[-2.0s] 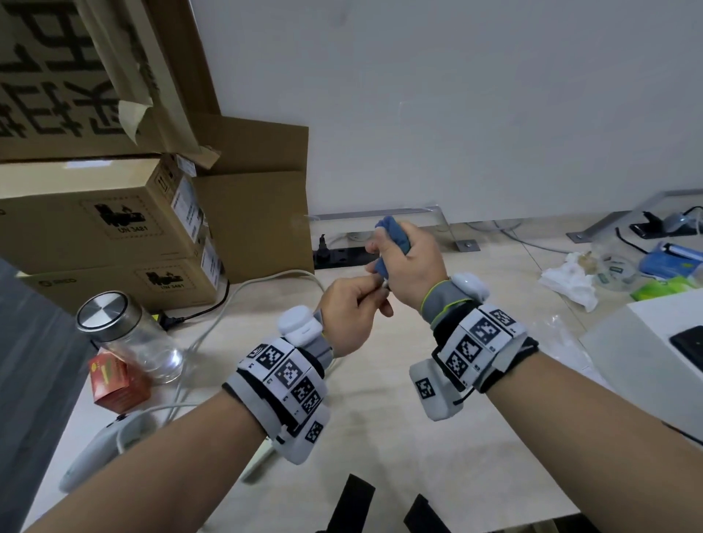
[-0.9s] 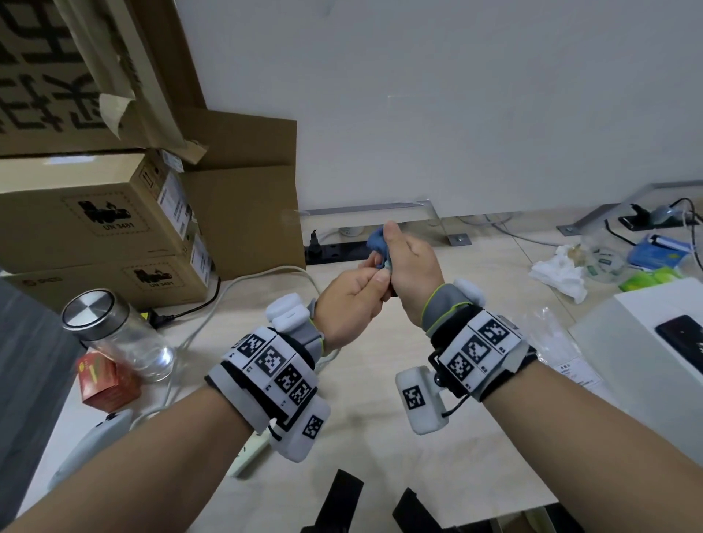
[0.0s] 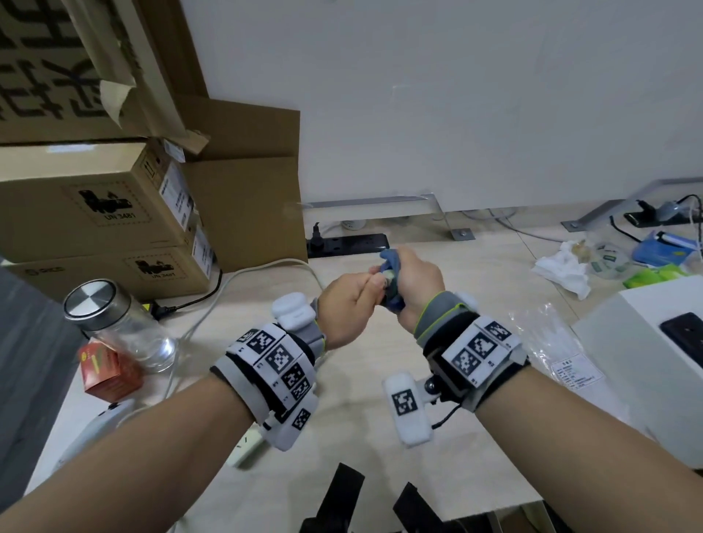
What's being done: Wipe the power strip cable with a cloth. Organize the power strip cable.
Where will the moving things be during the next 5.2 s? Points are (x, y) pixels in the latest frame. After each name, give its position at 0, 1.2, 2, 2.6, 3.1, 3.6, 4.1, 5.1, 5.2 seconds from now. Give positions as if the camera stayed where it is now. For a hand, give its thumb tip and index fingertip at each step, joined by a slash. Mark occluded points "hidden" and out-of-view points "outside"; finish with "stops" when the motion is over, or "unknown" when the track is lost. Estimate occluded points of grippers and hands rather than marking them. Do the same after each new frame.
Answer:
blue cloth: (391, 277) (453, 333) (260, 364) (195, 401) (197, 385) (174, 384) (172, 393) stops
white power strip: (247, 445) (247, 445) (247, 445) (285, 417) (364, 405) (393, 382) (401, 384) stops
grey power strip cable: (258, 267) (272, 270) (272, 270) (272, 270) (272, 270) (272, 270) (317, 289) (300, 292) (301, 292)
left hand: (384, 273)/(372, 306) (414, 345)/(412, 337) (232, 352)/(240, 357) (171, 384)/(184, 382) (173, 378)/(173, 363) (195, 406)/(195, 400) (302, 373)/(303, 351) (325, 369)/(333, 360) (325, 356)/(337, 355)
right hand: (392, 254)/(380, 270) (467, 301)/(449, 319) (271, 341)/(273, 351) (308, 433)/(286, 391) (357, 432)/(354, 381) (307, 397)/(318, 372) (331, 391)/(346, 394) (474, 391)/(463, 388) (469, 392)/(468, 387)

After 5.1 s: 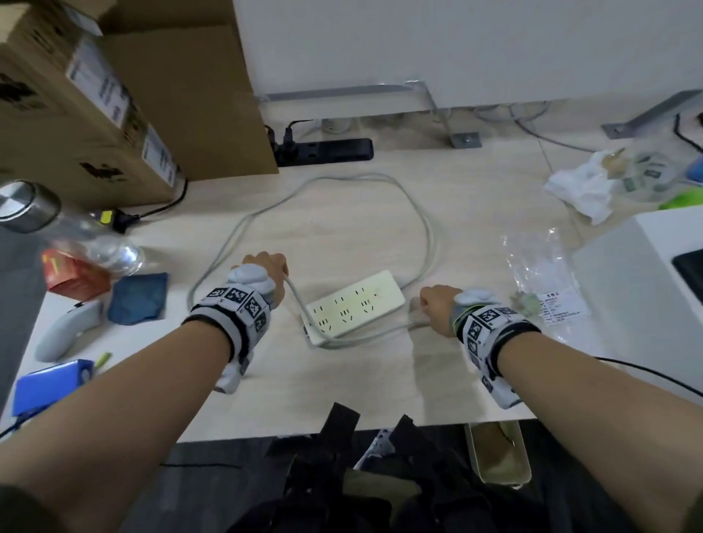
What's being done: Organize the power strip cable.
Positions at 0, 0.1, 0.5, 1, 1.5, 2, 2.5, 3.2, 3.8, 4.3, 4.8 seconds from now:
white power strip: (353, 308) (353, 308) (353, 308) (353, 308) (353, 308) (353, 308) (365, 298) (394, 290) (437, 285) (433, 292) (461, 315)
grey power strip cable: (275, 204) (276, 205) (314, 237) (329, 230) (327, 228) (297, 222) (303, 223) (296, 209) (298, 211) (286, 196) (296, 196)
left hand: (269, 284)/(283, 276) (270, 271)/(284, 271) (263, 211)/(272, 209) (252, 209)/(246, 185) (274, 245)/(275, 210) (327, 306)/(325, 264) (361, 333)/(354, 275) (398, 320)/(376, 272) (395, 249)/(390, 250) (291, 269)/(297, 271) (345, 260)/(344, 259)
right hand: (431, 316)/(422, 312) (425, 317)/(426, 311) (423, 286)/(429, 290) (397, 222)/(398, 227) (380, 225)/(386, 224) (376, 234)/(379, 225) (455, 255)/(464, 239) (421, 238)/(435, 242) (399, 283)/(416, 280) (409, 284)/(450, 253) (449, 303)/(479, 284)

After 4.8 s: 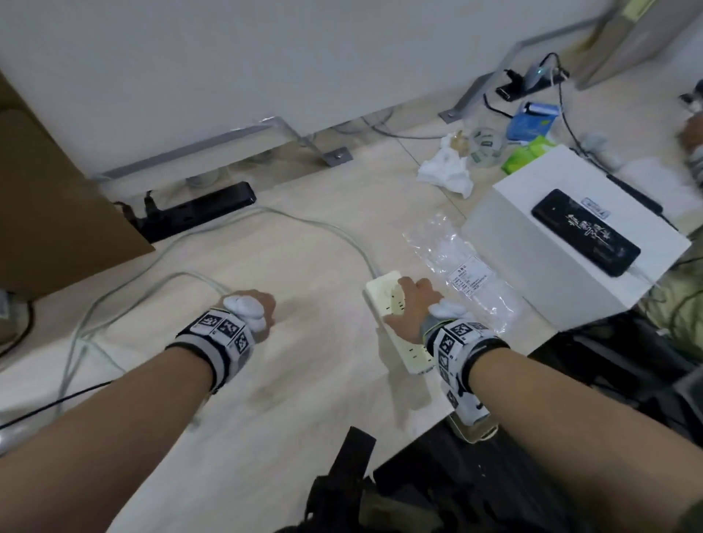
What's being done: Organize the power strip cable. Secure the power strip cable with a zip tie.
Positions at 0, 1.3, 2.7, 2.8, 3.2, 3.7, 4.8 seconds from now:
white power strip: (400, 321) (409, 336) stops
grey power strip cable: (187, 274) (215, 189) (215, 189) (215, 189) (215, 189) (215, 189) (297, 202)
left hand: (271, 320)/(269, 320) (379, 234)/(365, 213) (312, 188)/(302, 180) (314, 186)/(303, 179) (318, 198)/(306, 187) (321, 198)/(317, 189) (270, 208)/(263, 203)
right hand: (386, 317)/(404, 288) (391, 176)/(394, 181) (334, 189)/(340, 193) (332, 189)/(331, 189) (338, 188)/(337, 195) (339, 188)/(336, 189) (333, 214)/(334, 214)

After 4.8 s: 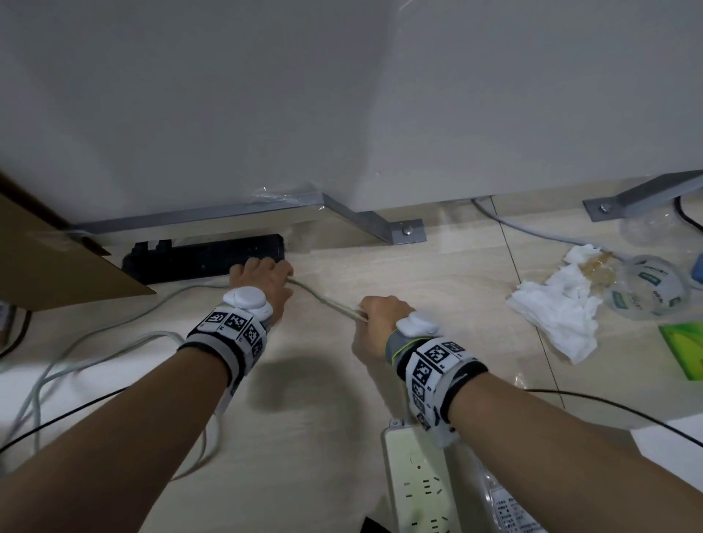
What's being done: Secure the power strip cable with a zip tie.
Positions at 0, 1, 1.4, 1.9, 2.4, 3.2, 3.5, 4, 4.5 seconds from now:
grey power strip cable: (321, 298) (391, 228) (380, 233) (369, 240) (373, 239) (372, 247) (371, 247) (377, 238) (390, 231)
left hand: (291, 286)/(288, 274) (364, 250)/(362, 263) (357, 254)/(349, 237) (344, 230)/(346, 230) (355, 229)/(356, 244) (379, 250)/(374, 263) (379, 247)/(374, 257) (373, 238)/(375, 251) (378, 235)/(378, 244)
right hand: (362, 326)/(364, 324) (410, 271)/(414, 285) (417, 237)/(407, 233) (400, 220)/(396, 222) (397, 219)/(393, 225) (391, 250)/(390, 256) (385, 248)/(383, 252) stops

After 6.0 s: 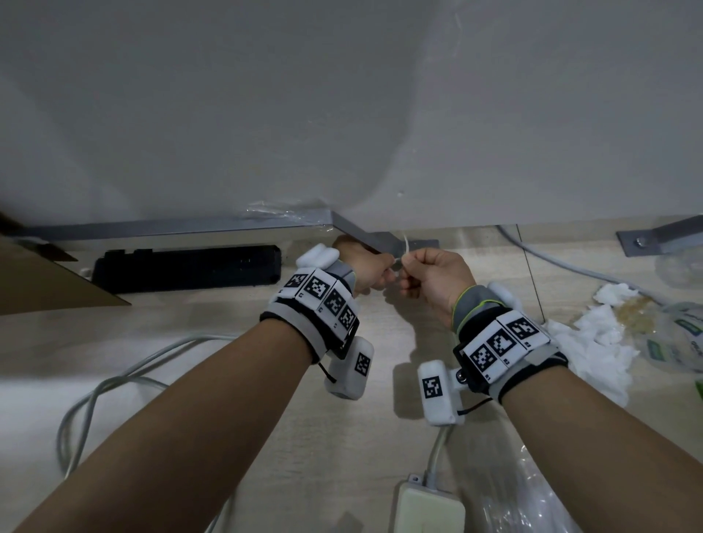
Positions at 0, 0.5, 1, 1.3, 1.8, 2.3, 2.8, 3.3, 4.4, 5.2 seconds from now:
grey power strip cable: (436, 453) (438, 454) (393, 264) (436, 462) (408, 264) (391, 271) (379, 265) (379, 265) (440, 319) (440, 320)
white zip tie: (405, 245) (404, 248) (405, 249) (402, 249) (435, 265) hidden hidden hidden (403, 247) (404, 247)
left hand: (388, 257)/(391, 274) (391, 255)/(389, 273) (393, 273)/(393, 271) (396, 260)/(392, 275) (389, 265)/(392, 279) (381, 275)/(380, 276) (354, 262)/(355, 255) (349, 264)/(353, 269) (386, 273)/(388, 279) (387, 275)/(389, 278)
right hand: (403, 259)/(400, 267) (399, 263)/(395, 272) (409, 261)/(404, 265) (401, 264)/(401, 270) (424, 261)/(428, 260) (409, 242)/(420, 236) (396, 228)/(396, 240) (402, 223)/(399, 222) (399, 258)/(401, 270) (400, 259)/(401, 269)

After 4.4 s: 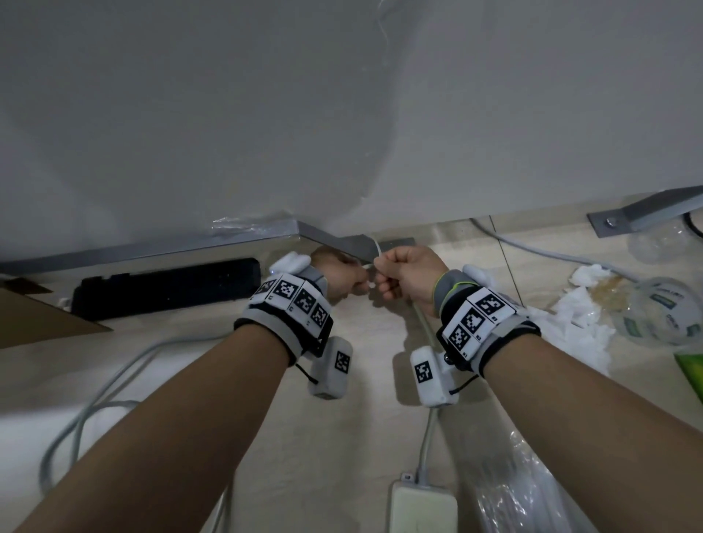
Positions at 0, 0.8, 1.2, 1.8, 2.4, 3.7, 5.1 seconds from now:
grey power strip cable: (420, 316) (420, 317) (424, 330) (379, 267) (371, 266) (370, 261) (372, 260)
white zip tie: (377, 248) (378, 248) (370, 249) (374, 253) (397, 258) (389, 255) (381, 250)
left hand: (363, 276)/(365, 281) (364, 277)/(366, 281) (372, 278)/(367, 282) (366, 274)/(371, 283) (368, 270)/(367, 269) (361, 263)/(364, 269) (363, 262)/(367, 259)
right hand: (374, 260)/(377, 271) (376, 261)/(377, 270) (369, 272)/(370, 278) (376, 306)/(376, 295) (404, 283)/(407, 289) (412, 254)/(420, 266) (408, 249)/(399, 253)

